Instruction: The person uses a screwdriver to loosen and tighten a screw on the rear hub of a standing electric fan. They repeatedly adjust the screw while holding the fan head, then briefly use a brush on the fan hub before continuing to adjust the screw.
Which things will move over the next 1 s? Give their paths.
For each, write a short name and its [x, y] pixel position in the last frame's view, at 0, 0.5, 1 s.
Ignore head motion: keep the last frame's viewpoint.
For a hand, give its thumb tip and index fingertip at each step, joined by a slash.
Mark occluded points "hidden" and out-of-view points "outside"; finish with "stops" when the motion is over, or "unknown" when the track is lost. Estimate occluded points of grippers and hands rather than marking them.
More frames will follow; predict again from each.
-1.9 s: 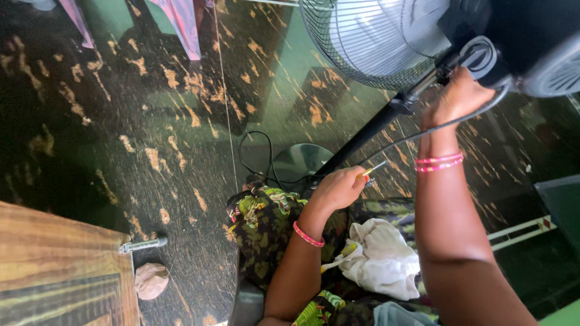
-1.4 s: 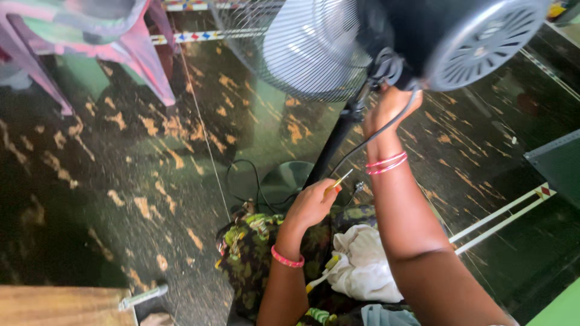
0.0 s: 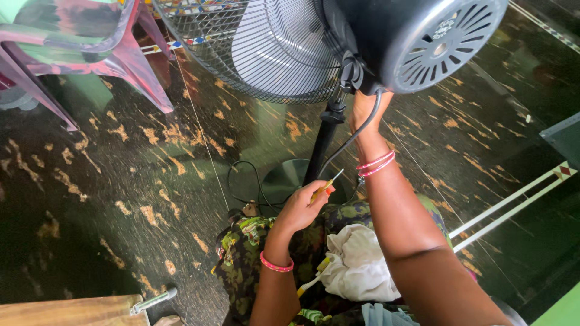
black pedestal fan: [367, 56] [358, 65] [346, 85]
yellow-handled screwdriver: [324, 188] [323, 190] [330, 202]
left hand: [328, 192]/[330, 189] [323, 199]/[330, 196] [330, 204]/[334, 194]
right hand: [357, 70]/[370, 55] [369, 101]/[364, 105] [339, 204]/[331, 182]

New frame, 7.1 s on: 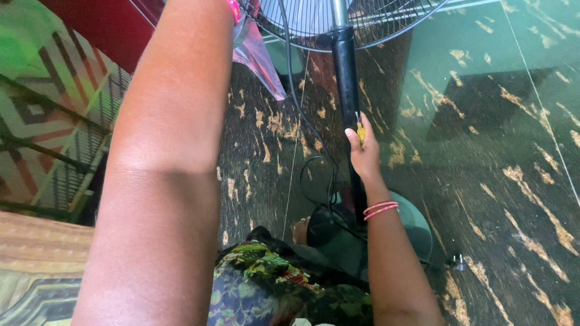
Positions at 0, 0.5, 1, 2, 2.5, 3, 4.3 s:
black pedestal fan: [340, 16] outside outside [408, 56] [326, 170] [374, 163] [374, 163]
yellow-handled screwdriver: [361, 131] [362, 137] [384, 166] [402, 212] [422, 227] [412, 237] [405, 294]
right hand: [349, 130]/[361, 112] [350, 137]/[360, 118] [368, 163]/[380, 143] [389, 208]/[400, 190] [408, 228]/[408, 222] [397, 235]/[408, 228] [396, 304]/[411, 283]

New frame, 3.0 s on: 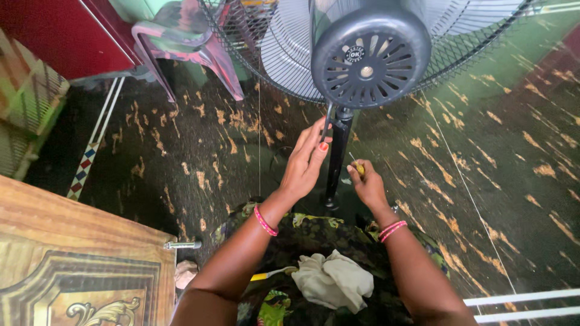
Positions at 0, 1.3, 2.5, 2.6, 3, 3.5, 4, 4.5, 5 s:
black pedestal fan: [358, 72] [358, 72] [384, 65] [387, 64] [389, 65] [385, 66] [382, 71] stops
yellow-handled screwdriver: [359, 168] [372, 157] [435, 100] [436, 100] [438, 118] [443, 125] [443, 112] stops
left hand: [324, 145]/[322, 119] [306, 175]/[301, 173] [380, 114]/[344, 58] [380, 117]/[346, 59] [376, 120]/[346, 66] [375, 120]/[346, 67] stops
right hand: [351, 167]/[356, 164] [368, 165]/[374, 150] [437, 110]/[446, 100] [436, 108]/[444, 101] [430, 122]/[443, 110] [441, 130]/[454, 111] [436, 117]/[445, 98] [429, 117]/[439, 98] [436, 116]/[444, 103]

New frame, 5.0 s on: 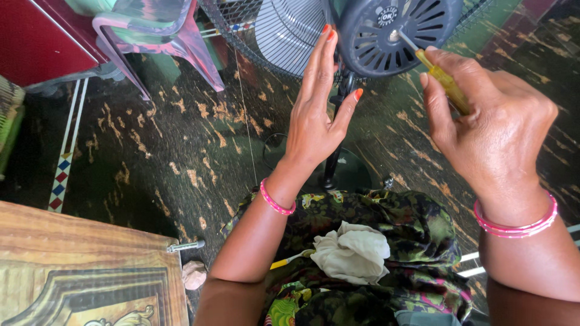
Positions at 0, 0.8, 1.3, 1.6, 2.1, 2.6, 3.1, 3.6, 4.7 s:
black pedestal fan: [358, 43] [352, 45] [352, 44] [354, 41] [360, 44] [366, 39] [371, 37] [374, 43] [373, 42]
yellow-handled screwdriver: [433, 70] [429, 74] [424, 73] [423, 70] [405, 62] [412, 72] [415, 69] stops
left hand: [360, 91]/[328, 39] [355, 90]/[321, 40] [357, 91]/[323, 41] [359, 89]/[324, 39] [385, 18]/outside [371, 9]/outside [367, 6]/outside [368, 11]/outside [368, 13]/outside
right hand: [430, 76]/[438, 60] [429, 82]/[430, 62] [424, 83]/[425, 62] [418, 78]/[423, 59] [409, 86]/[414, 61] [412, 82]/[413, 56] [421, 102]/[421, 97] [410, 84]/[428, 66] [414, 85]/[427, 67]

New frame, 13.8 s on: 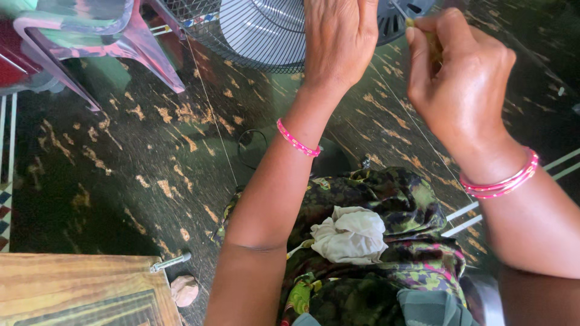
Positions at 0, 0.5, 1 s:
yellow-handled screwdriver: [419, 32] [412, 38] [449, 69]
right hand: [424, 37]/[428, 39] [427, 32]/[416, 46] [461, 64]/[444, 71]

